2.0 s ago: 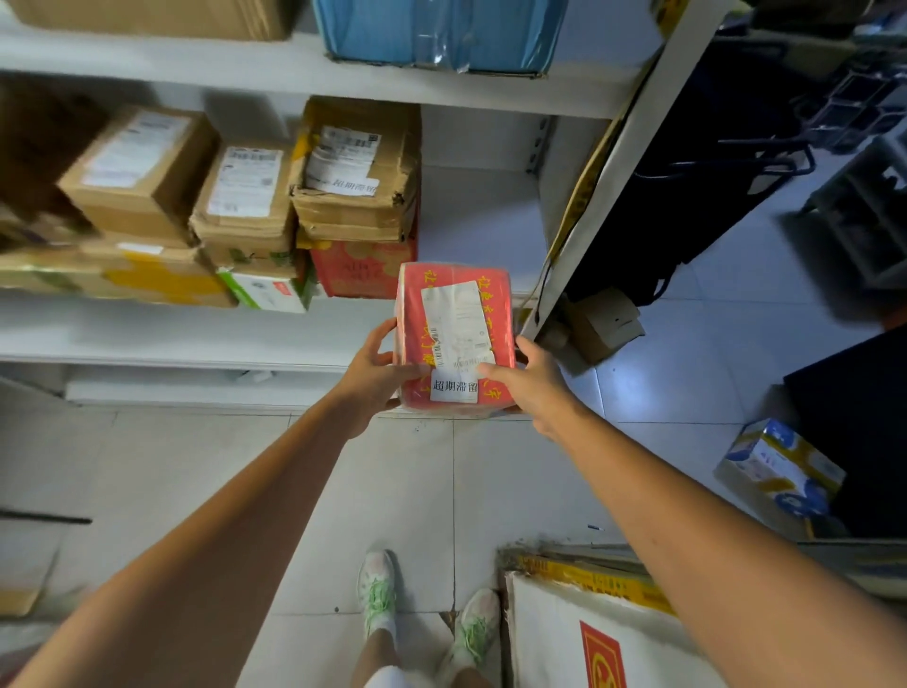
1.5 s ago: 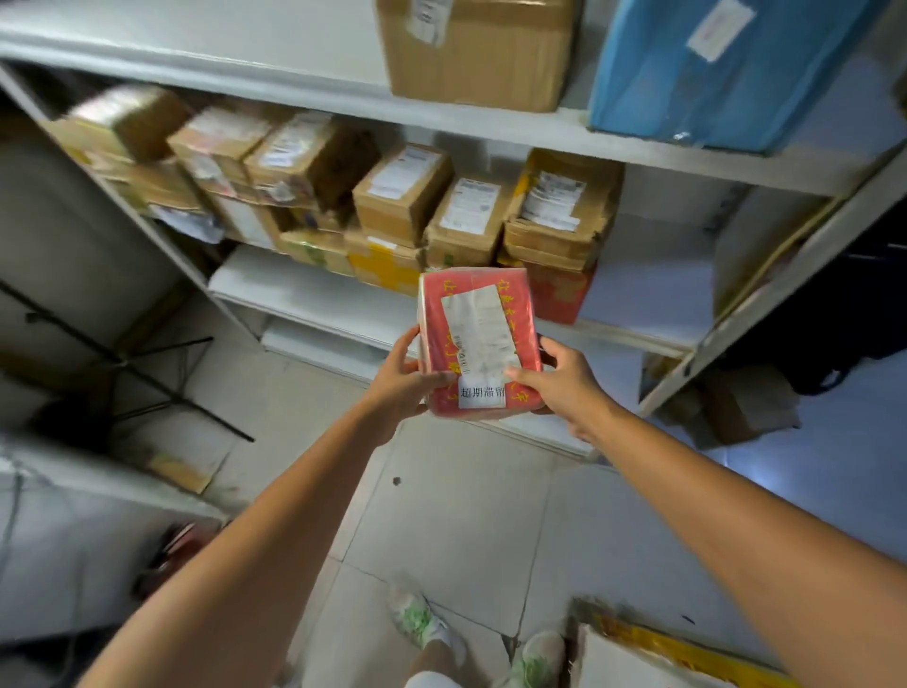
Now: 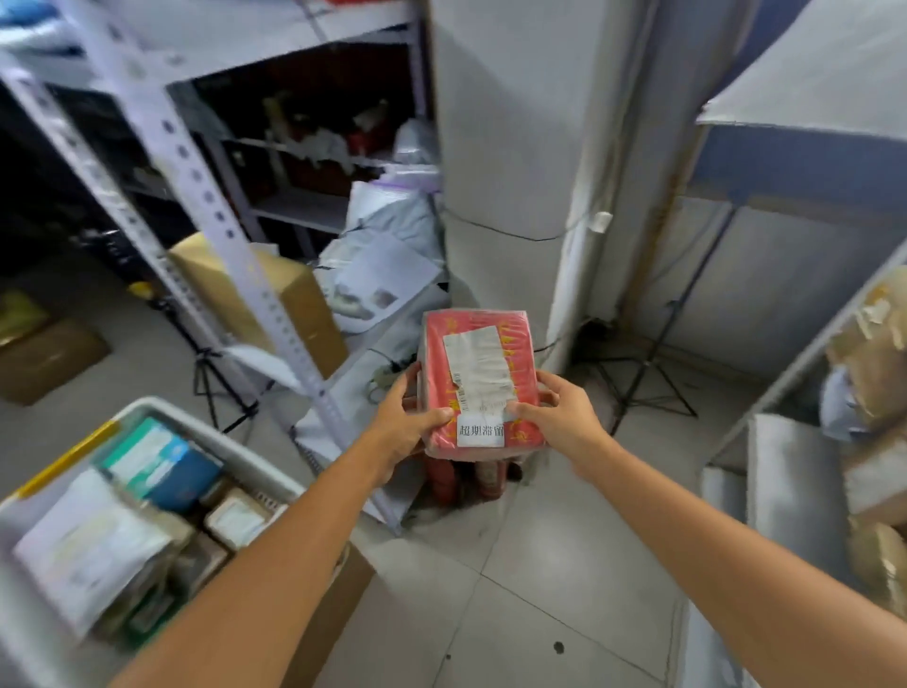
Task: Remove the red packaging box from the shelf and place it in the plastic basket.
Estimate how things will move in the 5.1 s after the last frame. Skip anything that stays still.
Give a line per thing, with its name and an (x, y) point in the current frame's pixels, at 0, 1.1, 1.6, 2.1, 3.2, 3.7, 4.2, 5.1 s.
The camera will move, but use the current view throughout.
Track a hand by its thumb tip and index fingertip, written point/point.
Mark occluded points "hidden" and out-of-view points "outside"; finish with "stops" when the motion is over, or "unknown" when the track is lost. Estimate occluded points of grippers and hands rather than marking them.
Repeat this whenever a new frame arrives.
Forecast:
red plastic-wrapped package: (480, 383) (169, 460) (159, 493) (183, 496) (202, 505) (191, 503) (150, 491) hidden
left hand: (456, 413)/(426, 366) (167, 500)/(122, 484) (161, 530)/(130, 521) (188, 531)/(165, 523) (209, 540)/(181, 528) (182, 527)/(177, 524) (111, 477)/(113, 466) (392, 306)/(398, 287)
right hand: (505, 406)/(516, 374) (213, 463)/(202, 442) (195, 488)/(188, 474) (213, 489)/(201, 476) (229, 499)/(223, 482) (214, 494)/(221, 483) (190, 433)/(206, 419) (513, 310)/(530, 291)

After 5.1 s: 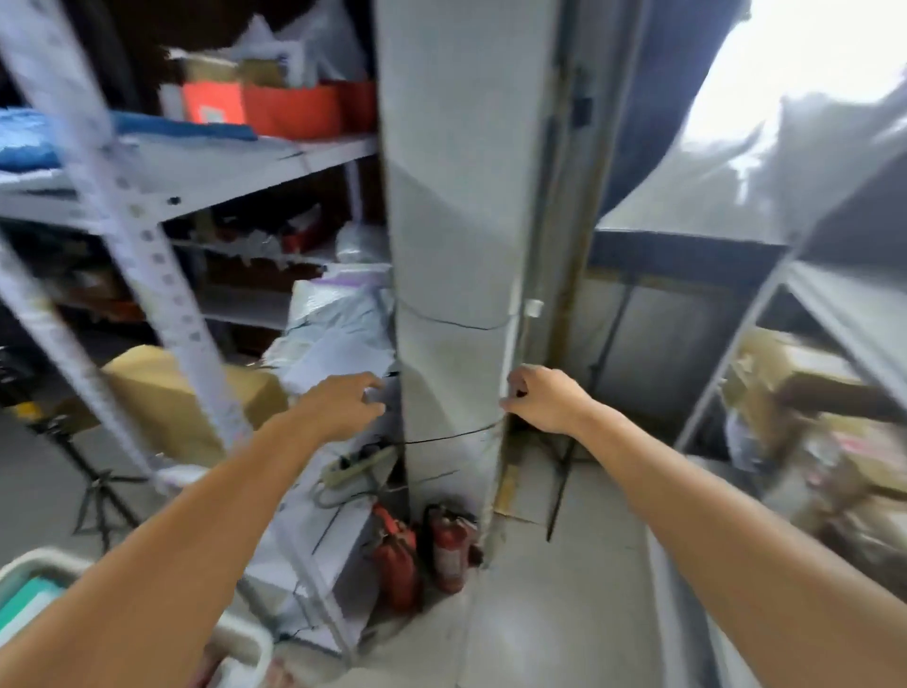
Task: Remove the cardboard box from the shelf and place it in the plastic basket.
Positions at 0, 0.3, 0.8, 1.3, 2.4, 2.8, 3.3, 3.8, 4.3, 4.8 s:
worn cardboard box with yellow tape: hidden hidden outside outside outside outside outside outside outside (792, 581)
left hand: (382, 407)/(382, 387) (549, 372)/(551, 357) (758, 541)/(767, 525) outside outside outside outside outside outside (708, 581)/(734, 528)
right hand: (499, 400)/(507, 380) (664, 407)/(681, 394) outside outside outside unknown

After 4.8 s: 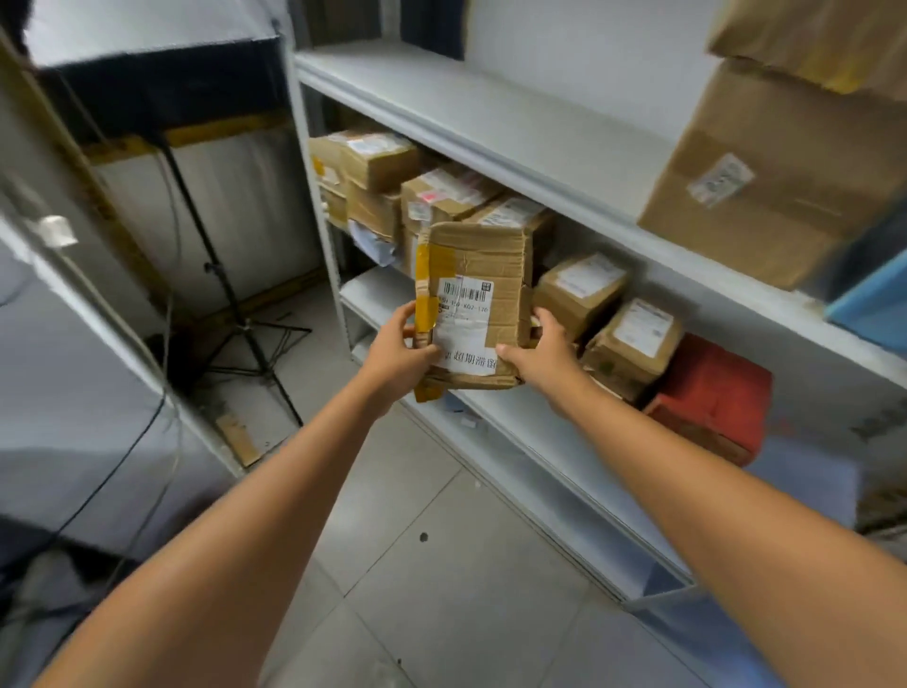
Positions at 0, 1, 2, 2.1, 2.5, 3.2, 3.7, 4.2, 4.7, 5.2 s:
worn cardboard box with yellow tape: (473, 306) (199, 386) outside outside hidden hidden hidden hidden hidden hidden
left hand: (443, 352)/(429, 303) (208, 433)/(147, 430) outside outside unknown
right hand: (498, 345)/(524, 305) (252, 389)/(234, 360) outside outside outside unknown

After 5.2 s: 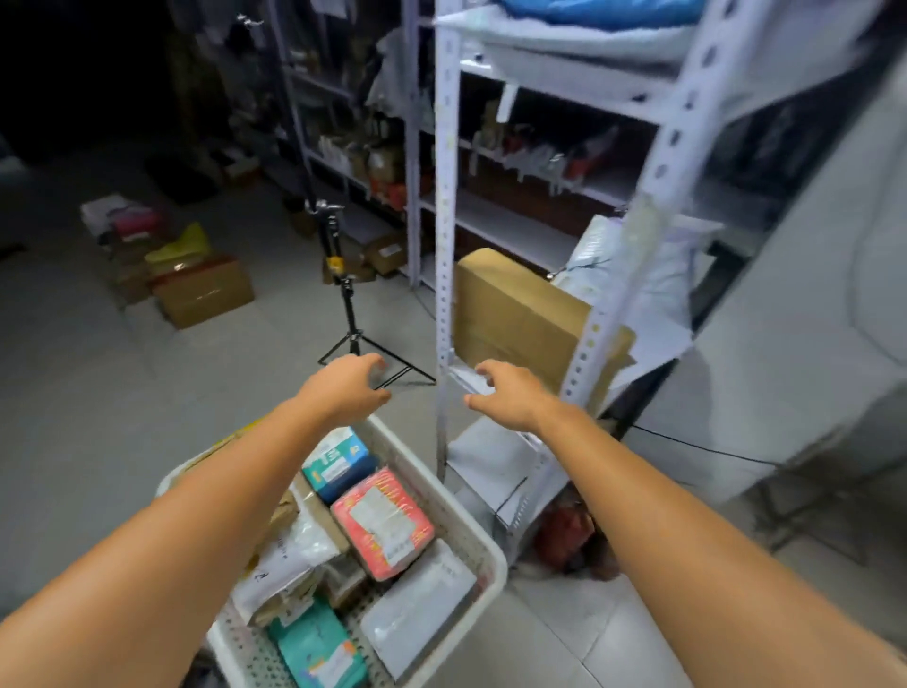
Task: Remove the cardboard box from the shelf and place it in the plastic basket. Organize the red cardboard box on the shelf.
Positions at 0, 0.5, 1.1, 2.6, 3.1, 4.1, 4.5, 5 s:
left hand: (388, 392)/(384, 366) (692, 449)/(683, 410) outside unknown
right hand: (465, 398)/(476, 371) (813, 497)/(820, 460) outside unknown

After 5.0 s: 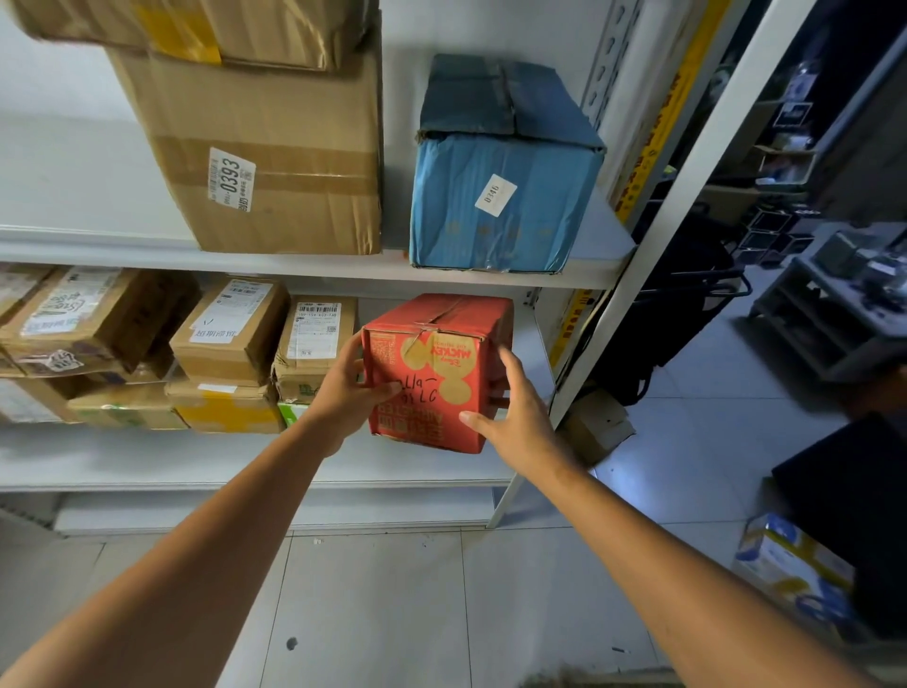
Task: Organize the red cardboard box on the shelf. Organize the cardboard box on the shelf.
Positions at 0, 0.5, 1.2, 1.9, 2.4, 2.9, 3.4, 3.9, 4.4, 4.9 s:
red cardboard box: (437, 372) (443, 375) (449, 358) (481, 353) (489, 355) stops
left hand: (399, 388)/(385, 338) (413, 385)/(393, 339) (414, 342)/(404, 343) (464, 360)/(443, 342) (473, 370)/(454, 349) (352, 417)/(344, 405) (271, 417)/(263, 393) (292, 363)/(270, 351) (301, 358)/(285, 353) (318, 377)/(295, 362)
right hand: (459, 414)/(499, 344) (480, 410)/(504, 346) (490, 347)/(498, 356) (518, 360)/(520, 346) (528, 370)/(532, 353) (490, 382)/(494, 367) (353, 384)/(370, 366) (338, 352)/(360, 339) (328, 348)/(352, 330) (342, 359)/(356, 332)

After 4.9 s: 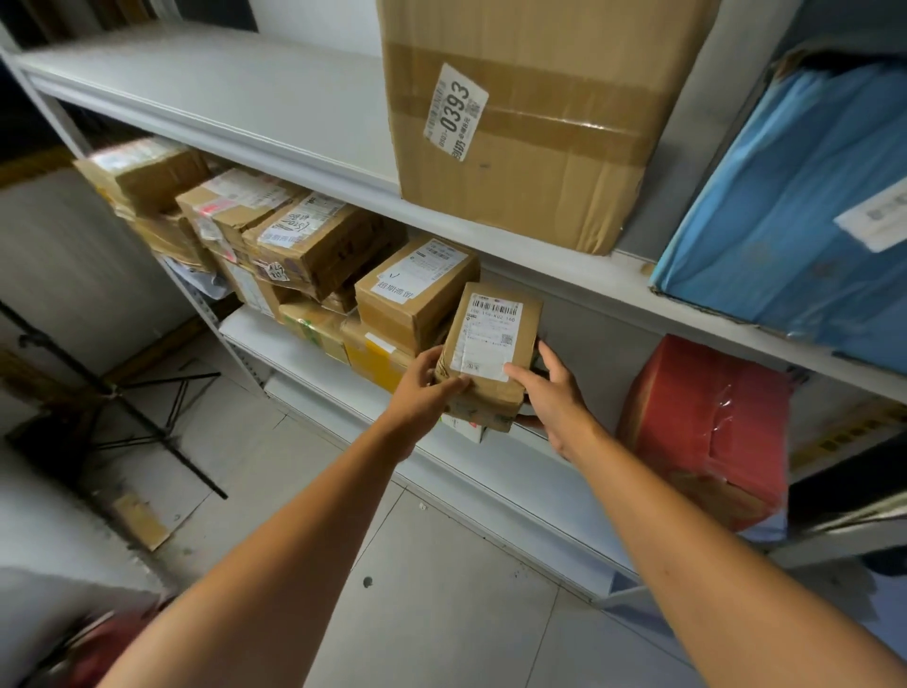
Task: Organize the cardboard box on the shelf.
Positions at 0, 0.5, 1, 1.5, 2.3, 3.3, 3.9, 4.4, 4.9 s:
small cardboard box with white label: (489, 350) (473, 378) (470, 376) (487, 383) (502, 376) (504, 383) (660, 410) (737, 428) (739, 431)
left hand: (470, 379)/(455, 350) (444, 426)/(430, 376) (439, 429)/(424, 374) (458, 453)/(440, 377) (478, 435)/(455, 360) (477, 433)/(464, 360) (641, 450)/(615, 387) (723, 463)/(695, 402) (657, 464)/(643, 423)
right hand: (505, 367)/(534, 339) (479, 428)/(528, 368) (478, 428)/(534, 361) (488, 442)/(540, 366) (519, 415)/(552, 354) (512, 419)/(565, 365) (689, 460)/(731, 420) (761, 474)/(804, 438) (770, 519)/(792, 485)

